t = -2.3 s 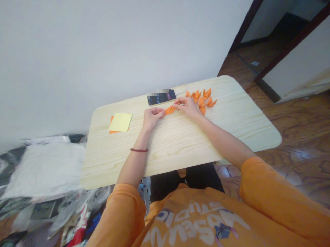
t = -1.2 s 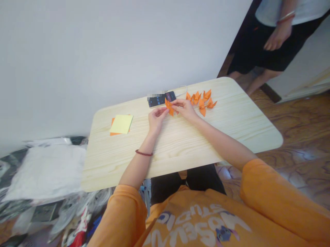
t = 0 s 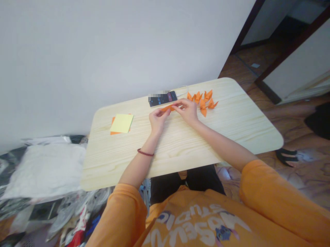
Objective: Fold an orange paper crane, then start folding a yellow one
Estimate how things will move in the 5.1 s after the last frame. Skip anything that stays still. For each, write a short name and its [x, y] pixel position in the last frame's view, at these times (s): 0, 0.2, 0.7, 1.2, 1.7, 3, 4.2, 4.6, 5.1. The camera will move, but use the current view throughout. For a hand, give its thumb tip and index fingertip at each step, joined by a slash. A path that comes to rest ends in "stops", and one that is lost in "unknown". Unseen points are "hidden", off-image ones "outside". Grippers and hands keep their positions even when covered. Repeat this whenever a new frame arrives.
right hand: [172, 106]/[172, 106] [172, 106]/[172, 106] [172, 106]/[173, 106] [171, 106]/[173, 106] [171, 107]/[173, 106] [172, 107]/[172, 109] [172, 109]/[170, 111] stops

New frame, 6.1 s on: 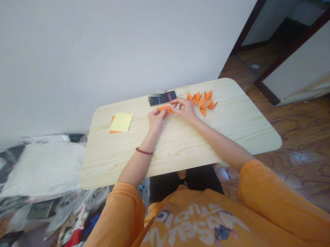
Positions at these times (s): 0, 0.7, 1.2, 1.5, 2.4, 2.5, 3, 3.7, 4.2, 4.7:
orange paper crane: [166, 108] [168, 109] [168, 109] [170, 110] [171, 112] [172, 111] [172, 112] [168, 110] stops
right hand: [169, 108]/[169, 105] [169, 108]/[171, 109] [169, 108]/[171, 110] [168, 109]/[172, 110] [172, 110]/[174, 111] [171, 111]/[173, 111] [174, 110]/[172, 110] [170, 109]/[170, 107] [170, 108]/[170, 107] [170, 108]/[169, 109]

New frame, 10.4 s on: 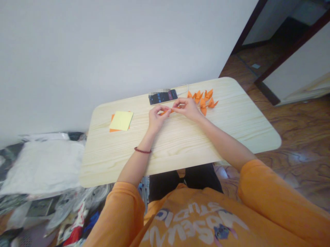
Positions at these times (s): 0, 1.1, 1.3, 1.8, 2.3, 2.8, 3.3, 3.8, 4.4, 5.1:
left hand: [171, 110]/[169, 110] [164, 106]/[162, 107] [171, 109]/[168, 106] [169, 109]/[168, 107] [171, 108]/[169, 107] [172, 112]/[170, 105] [171, 110]/[167, 105] [172, 111]/[168, 105] [171, 109]/[167, 105] [171, 108]/[166, 105]
right hand: [171, 109]/[174, 109] [176, 103]/[179, 103] [173, 105]/[176, 104] [173, 106]/[173, 106] [172, 107]/[173, 108] [170, 108]/[174, 108] [168, 110]/[172, 110] [168, 109]/[172, 110] [169, 107]/[172, 108] [169, 109]/[173, 106]

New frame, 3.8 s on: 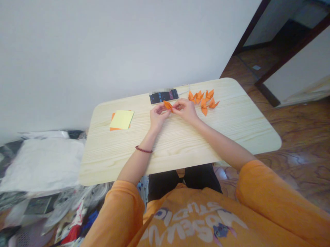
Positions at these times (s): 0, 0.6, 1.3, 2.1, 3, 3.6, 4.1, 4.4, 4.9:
orange paper crane: [168, 106] [170, 106] [171, 105] [172, 104] [173, 102] stops
right hand: [169, 109]/[173, 109] [170, 107]/[173, 107] [170, 108]/[173, 106] [170, 108]/[173, 106] [172, 103]/[176, 103] [172, 103]/[177, 98] [172, 103]/[177, 99] [172, 104]/[177, 101] [173, 106]/[177, 104]

